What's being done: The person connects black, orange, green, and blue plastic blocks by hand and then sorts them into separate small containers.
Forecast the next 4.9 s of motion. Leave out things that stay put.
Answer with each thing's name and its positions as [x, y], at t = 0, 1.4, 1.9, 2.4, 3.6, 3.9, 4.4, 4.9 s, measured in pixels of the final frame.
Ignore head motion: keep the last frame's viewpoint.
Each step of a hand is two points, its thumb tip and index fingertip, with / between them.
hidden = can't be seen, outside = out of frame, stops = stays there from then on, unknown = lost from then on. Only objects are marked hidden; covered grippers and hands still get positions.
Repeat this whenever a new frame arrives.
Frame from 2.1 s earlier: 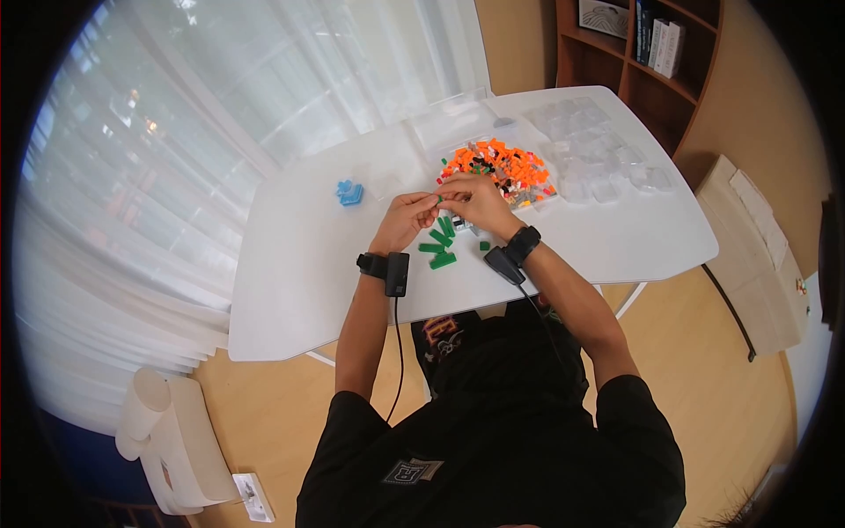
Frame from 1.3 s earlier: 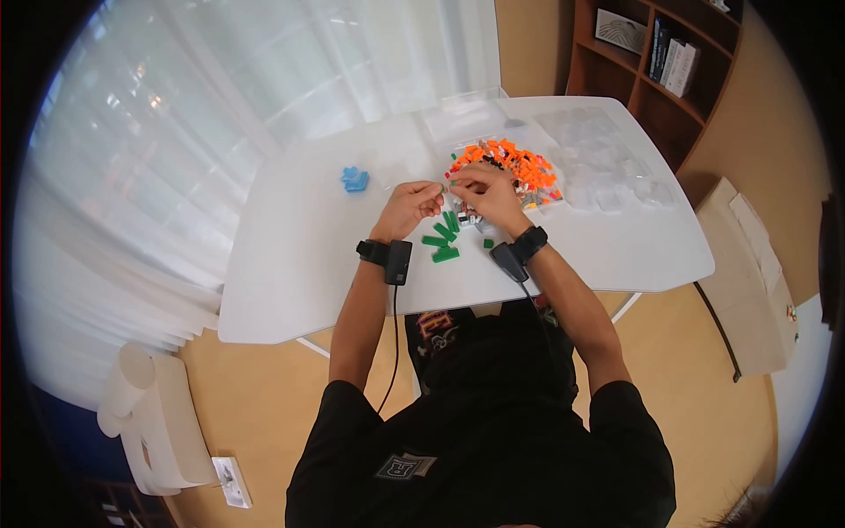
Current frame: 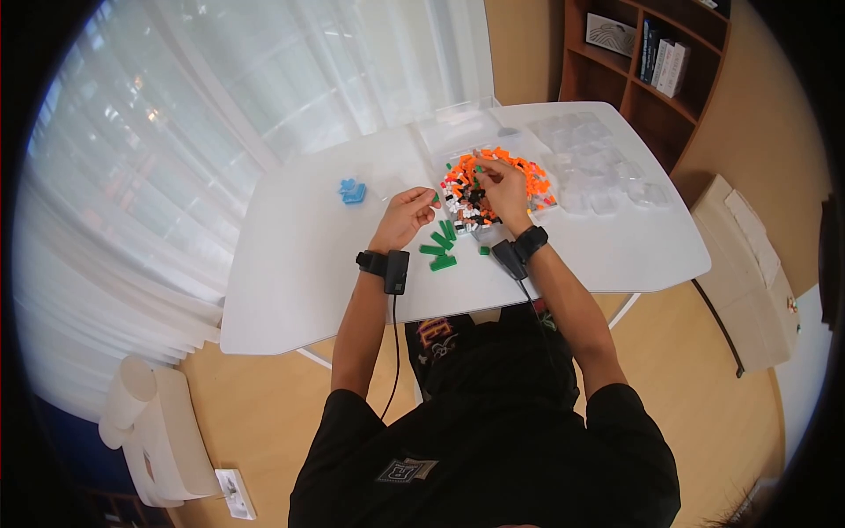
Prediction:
flat green block assembly: [436, 244] [436, 244] [441, 243] [435, 241] [443, 192] [448, 189] [445, 191] [437, 192]
left hand: [429, 192]/[435, 196] [438, 217]/[437, 216] [428, 257]/[440, 231] [428, 250]/[435, 234] [441, 202]/[445, 183] [442, 192]/[449, 183] [441, 190]/[447, 198] [442, 194]/[447, 202]
right hand: [480, 176]/[477, 164] [485, 171]/[482, 157] [482, 172]/[481, 167] [482, 172]/[479, 168] [450, 200]/[453, 185] [448, 200]/[452, 184] [449, 194]/[450, 185] [452, 191]/[455, 193]

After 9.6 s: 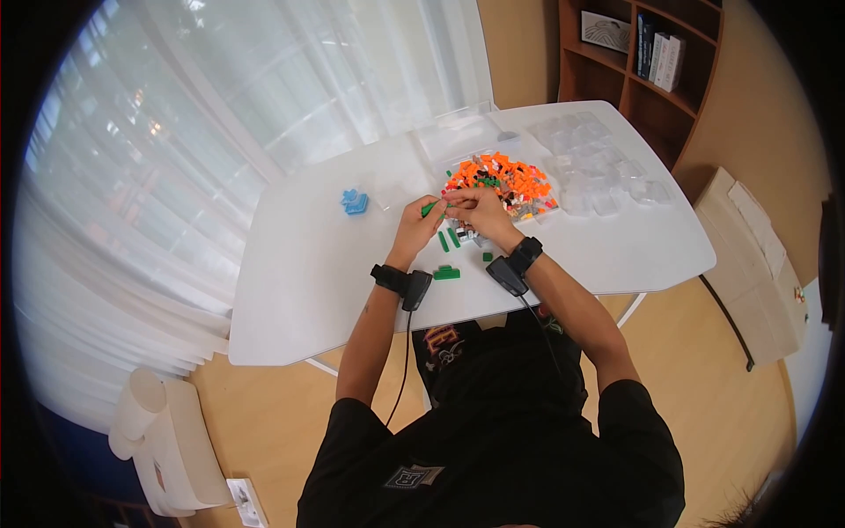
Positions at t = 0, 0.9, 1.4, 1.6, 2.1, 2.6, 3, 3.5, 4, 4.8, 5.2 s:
flat green block assembly: [428, 207] [432, 205] [439, 209] [443, 213] [446, 208] [445, 203] [443, 202] [441, 204] [441, 210] stops
right hand: [447, 211]/[445, 199] [480, 177]/[479, 168] [447, 220]/[442, 203] [449, 219]/[445, 204] [449, 210]/[446, 200] [449, 207]/[449, 199] [449, 208]/[449, 195] [447, 210]/[445, 198] [446, 214]/[446, 204] [455, 205]/[452, 196] [444, 219]/[443, 205]

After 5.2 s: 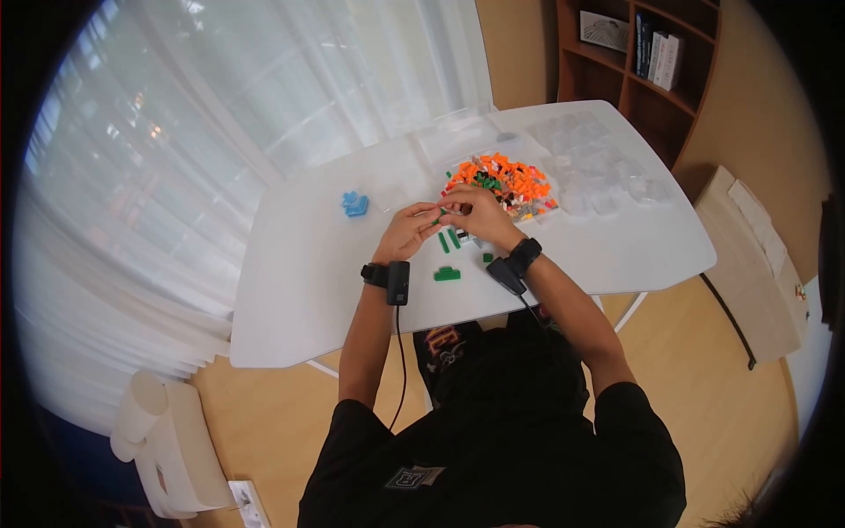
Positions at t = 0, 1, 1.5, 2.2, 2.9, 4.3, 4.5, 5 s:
right hand: [443, 220]/[442, 206] [451, 216]/[451, 208] [445, 224]/[441, 208] [445, 218]/[446, 209] [477, 178]/[480, 165] [480, 179]/[482, 165] [479, 180]/[482, 165] [444, 221]/[445, 207]

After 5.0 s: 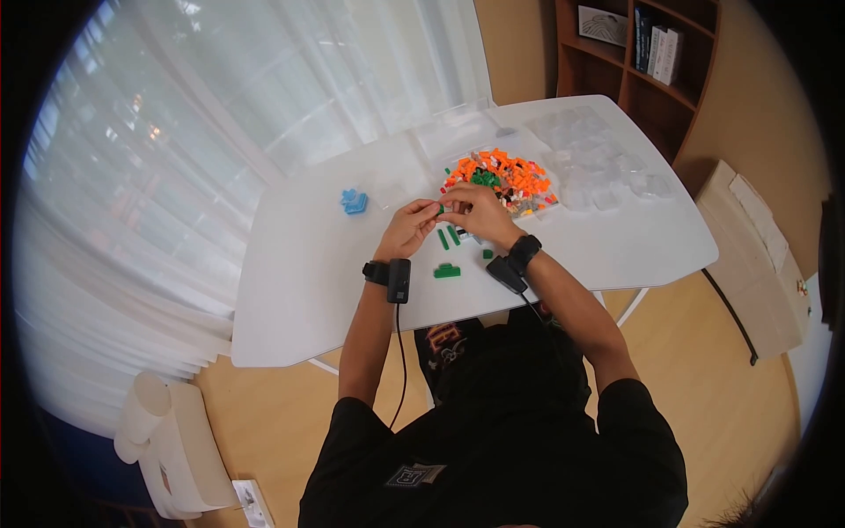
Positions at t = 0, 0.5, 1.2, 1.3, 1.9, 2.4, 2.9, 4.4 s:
left hand: [433, 205]/[435, 203] [432, 206]/[439, 203] [428, 204]/[432, 201] [427, 203]/[431, 200] [436, 207]/[439, 203] [434, 207]/[438, 205] [431, 205]/[434, 202] [449, 276]/[453, 262]
right hand: [443, 218]/[444, 204] [445, 214]/[446, 203] [479, 178]/[480, 161] [475, 180]/[474, 162] [447, 217]/[445, 203] [448, 214]/[446, 203] [479, 176]/[478, 163] [482, 173]/[481, 167]

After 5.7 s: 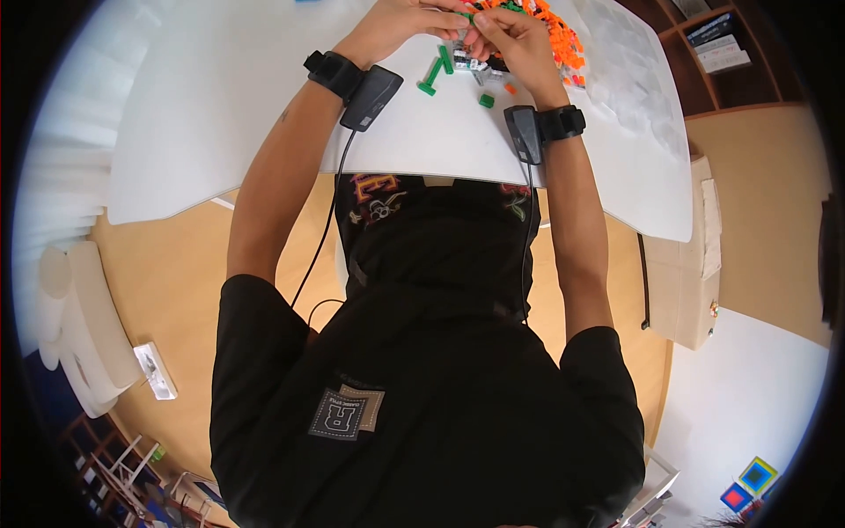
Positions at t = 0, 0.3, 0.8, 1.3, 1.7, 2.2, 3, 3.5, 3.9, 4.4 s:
stepped green block assembly: [469, 17] [451, 12] [454, 10] [457, 9] [462, 8] [466, 10] [457, 11] [464, 3] [469, 11] [468, 12]
left hand: [462, 19]/[470, 15] [464, 20]/[468, 11] [453, 4]/outside [460, 16]/[465, 7] [465, 14]/[468, 8] [466, 18]/[469, 22] [471, 22]/[463, 26] [462, 9]/[464, 8] [466, 14]/[470, 17] [465, 17]/[466, 19]
right hand: [478, 19]/[466, 27] [475, 16]/[463, 24] outside [473, 16]/[473, 14] [476, 12]/[468, 10] [484, 12]/[475, 12] [501, 2]/[493, 2] outside [480, 10]/[475, 13] [482, 10]/[471, 13]

